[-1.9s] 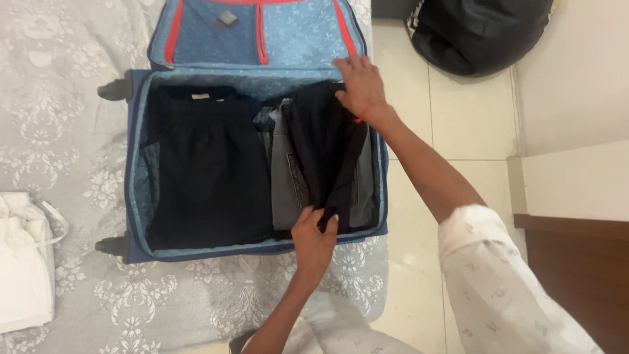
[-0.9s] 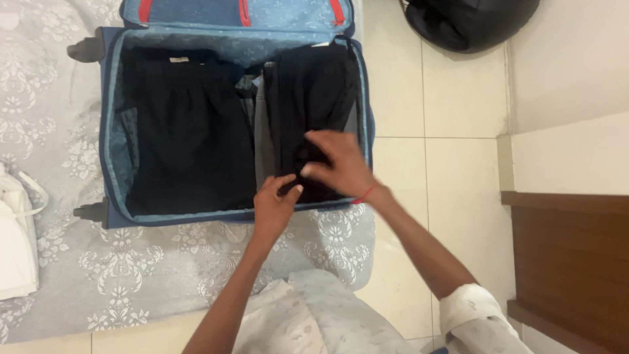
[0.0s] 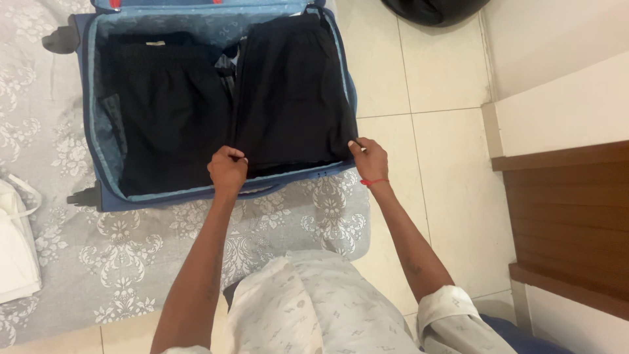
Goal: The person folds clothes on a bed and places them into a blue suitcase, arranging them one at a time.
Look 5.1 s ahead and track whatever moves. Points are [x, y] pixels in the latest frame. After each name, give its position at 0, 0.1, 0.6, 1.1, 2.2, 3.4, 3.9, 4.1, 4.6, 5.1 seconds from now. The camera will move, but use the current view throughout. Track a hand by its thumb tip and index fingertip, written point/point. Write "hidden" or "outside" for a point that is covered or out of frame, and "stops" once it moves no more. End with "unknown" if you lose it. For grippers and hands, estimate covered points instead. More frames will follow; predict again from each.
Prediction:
black folded pants: [293, 96] [294, 97] [290, 96] [291, 87] [299, 103] [292, 87] [282, 84] [282, 84] [276, 91] [277, 89]
left hand: [243, 159]/[240, 157] [243, 159]/[241, 156] [245, 166]/[245, 163] [259, 128]/[252, 111] [298, 80]/[284, 50] [282, 103]/[269, 74] [247, 143]/[235, 139] [246, 145]/[234, 142] [242, 140]/[240, 144] [240, 141]/[238, 141]
right hand: [351, 142]/[356, 139] [349, 146]/[354, 141] [345, 142]/[342, 133] [324, 118]/[332, 91] [296, 37]/[306, 37] [296, 76]/[302, 44] [326, 153]/[327, 132] [337, 145]/[332, 133] [301, 150]/[304, 134] [326, 147]/[324, 136]

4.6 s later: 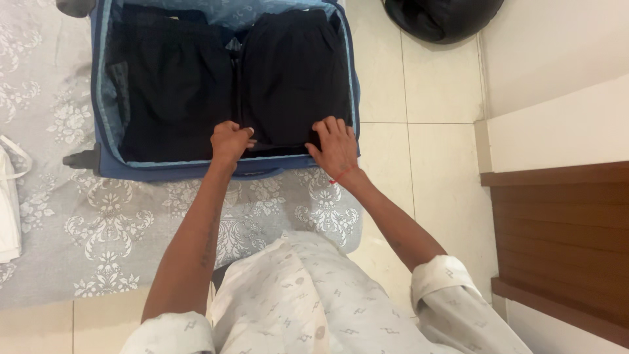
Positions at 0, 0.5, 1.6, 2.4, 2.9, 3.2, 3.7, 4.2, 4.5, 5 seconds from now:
left hand: [250, 130]/[246, 134] [247, 131]/[244, 131] [258, 142]/[247, 134] [253, 140]/[238, 128] [273, 135]/[266, 113] [272, 141]/[275, 117] [274, 141]/[279, 118] [278, 151]/[284, 121] [282, 148]/[280, 124] [269, 175]/[263, 152]
right hand: [308, 144]/[314, 129] [333, 145]/[332, 135] [342, 144]/[344, 127] [344, 147]/[347, 139] [316, 129]/[319, 117] [292, 107]/[289, 89] [276, 62]/[277, 34] [277, 100]/[286, 70] [287, 129]/[295, 105] [273, 175]/[278, 141]

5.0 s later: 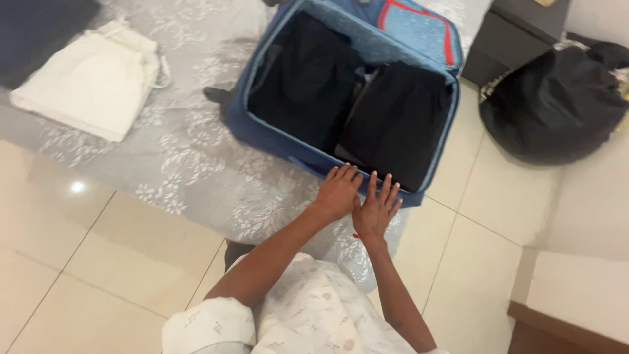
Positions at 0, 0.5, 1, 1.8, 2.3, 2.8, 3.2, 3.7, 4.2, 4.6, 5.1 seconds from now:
white drawstring pants: [93, 84] [93, 84] [93, 84] [93, 84] [82, 89] [95, 104] [166, 185] [189, 209] [254, 235] [330, 291] [365, 272]
left hand: [354, 196]/[359, 176] [303, 213]/[311, 184] [203, 176]/[204, 168] [126, 139]/[107, 139] [110, 126]/[104, 136] [123, 134]/[123, 134] [159, 213]/[163, 219] [184, 236]/[185, 229] [230, 259]/[236, 247] [297, 292]/[305, 284] [317, 285]/[324, 269]
right hand: [355, 197]/[375, 173] [307, 213]/[316, 182] [233, 209]/[235, 182] [150, 158]/[145, 134] [151, 152]/[149, 129] [173, 135]/[171, 147] [225, 174]/[224, 171] [253, 191]/[245, 201] [304, 236]/[302, 233] [377, 316]/[371, 308] [403, 310]/[405, 294]

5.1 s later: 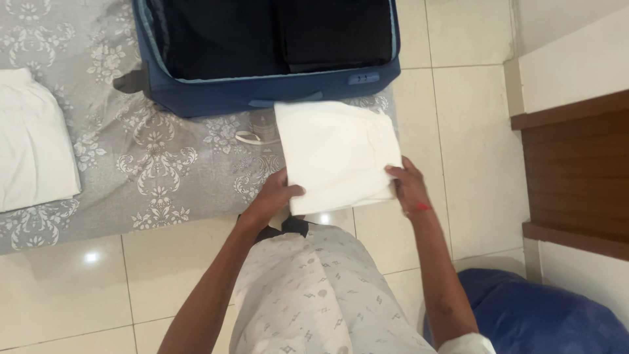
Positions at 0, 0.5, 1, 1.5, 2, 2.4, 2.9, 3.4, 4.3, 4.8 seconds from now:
white drawstring pants: [337, 157] [313, 156] [316, 156] [316, 160] [315, 157] [309, 158] [313, 158] [312, 157] [313, 154] [311, 159]
left hand: [300, 192]/[302, 177] [273, 203]/[270, 198] [269, 191]/[268, 186] [281, 178]/[277, 173] [282, 167]/[281, 155] [279, 163]/[274, 155] [280, 165]/[276, 158] [278, 165]/[274, 156] [276, 165]/[268, 159] [278, 148]/[269, 143]
right hand: [388, 170]/[386, 158] [351, 185]/[364, 175] [353, 173]/[364, 171] [353, 178]/[367, 171] [347, 129]/[345, 114] [334, 120]/[332, 122] [345, 118]/[340, 104] [398, 114]/[396, 118] [390, 125]/[393, 117] [342, 146]/[352, 142]

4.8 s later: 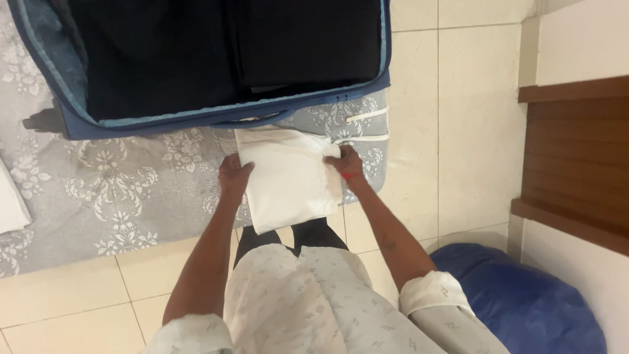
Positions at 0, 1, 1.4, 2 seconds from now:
white drawstring pants: [288, 179] [298, 171] [295, 168] [289, 155]
left hand: [251, 165]/[241, 157] [257, 177]/[258, 164] [261, 222]/[274, 216] [257, 175]/[252, 158]
right hand: [323, 160]/[335, 150] [351, 172]/[350, 157] [353, 198]/[360, 176] [342, 165]/[350, 159]

